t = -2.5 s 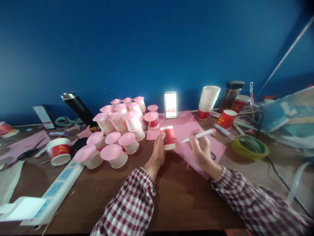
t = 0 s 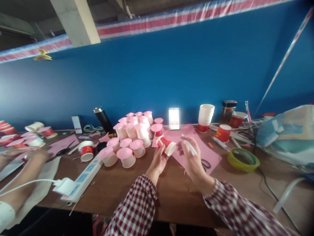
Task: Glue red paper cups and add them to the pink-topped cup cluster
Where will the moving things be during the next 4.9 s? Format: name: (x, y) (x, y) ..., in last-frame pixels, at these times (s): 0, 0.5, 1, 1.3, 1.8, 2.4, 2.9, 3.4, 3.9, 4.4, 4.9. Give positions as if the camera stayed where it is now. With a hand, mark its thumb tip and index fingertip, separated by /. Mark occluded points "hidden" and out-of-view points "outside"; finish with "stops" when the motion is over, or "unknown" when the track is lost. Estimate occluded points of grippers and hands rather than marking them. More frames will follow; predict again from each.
white marker pen with orange end: (189, 146) (190, 150) (191, 154) (184, 141) (189, 145) (188, 145) (185, 146) (185, 147) (185, 146) (185, 147) (188, 147)

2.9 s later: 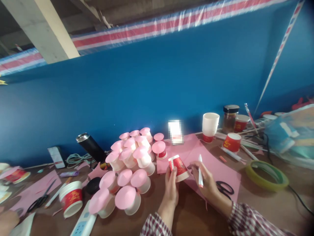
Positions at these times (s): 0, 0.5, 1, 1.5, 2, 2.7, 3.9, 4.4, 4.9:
red and white paper cup: (179, 168) (180, 169) (180, 168) (180, 169) (179, 170) (177, 169) (180, 172) (183, 174) (182, 174)
white marker pen with orange end: (201, 172) (199, 172) (199, 171) (200, 172) (207, 177) (208, 177) (208, 178) (206, 177) (205, 179)
left hand: (176, 168)/(176, 164) (176, 167)/(178, 164) (175, 167)/(176, 164) (175, 168)/(177, 163) (174, 167)/(178, 166) (170, 166)/(176, 165) (175, 167)/(180, 167) stops
right hand: (192, 168)/(190, 167) (190, 169)/(189, 166) (191, 168)/(190, 166) (192, 174)/(192, 163) (201, 173)/(194, 163) (198, 174)/(198, 171) (199, 176)/(196, 175) (198, 177)/(196, 178) unknown

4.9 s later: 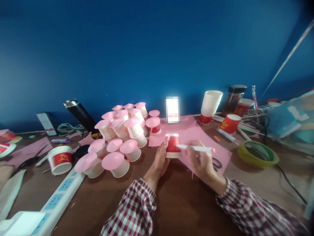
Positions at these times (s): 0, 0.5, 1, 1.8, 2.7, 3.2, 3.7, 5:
white marker pen with orange end: (195, 149) (195, 151) (194, 151) (196, 148) (201, 144) (201, 144) (201, 144) (204, 142)

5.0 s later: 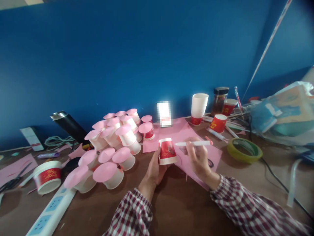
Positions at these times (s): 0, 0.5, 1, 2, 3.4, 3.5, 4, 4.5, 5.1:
white marker pen with orange end: (194, 144) (186, 154) (184, 154) (186, 152) (187, 151) stops
right hand: (187, 141)/(185, 147) (179, 153)/(176, 153) (177, 153)/(175, 153) (178, 151)/(176, 153) (180, 149)/(178, 152) stops

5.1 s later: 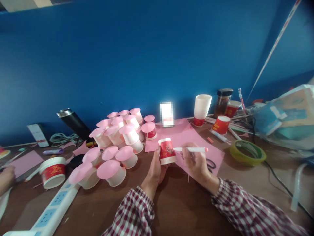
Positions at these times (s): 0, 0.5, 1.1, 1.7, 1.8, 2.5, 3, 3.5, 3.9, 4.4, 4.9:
red and white paper cup: (167, 151) (167, 151) (167, 151) (167, 150) (167, 150) (170, 152) (172, 154) stops
right hand: (183, 148)/(181, 151) (184, 149)/(181, 150) (180, 153)/(177, 153) (180, 153)/(178, 153) (180, 153)/(178, 153) (180, 153)/(178, 152) (181, 152)/(179, 152) (181, 152)/(179, 152) (181, 152)/(179, 153) (183, 150)/(180, 152) (183, 150)/(181, 151)

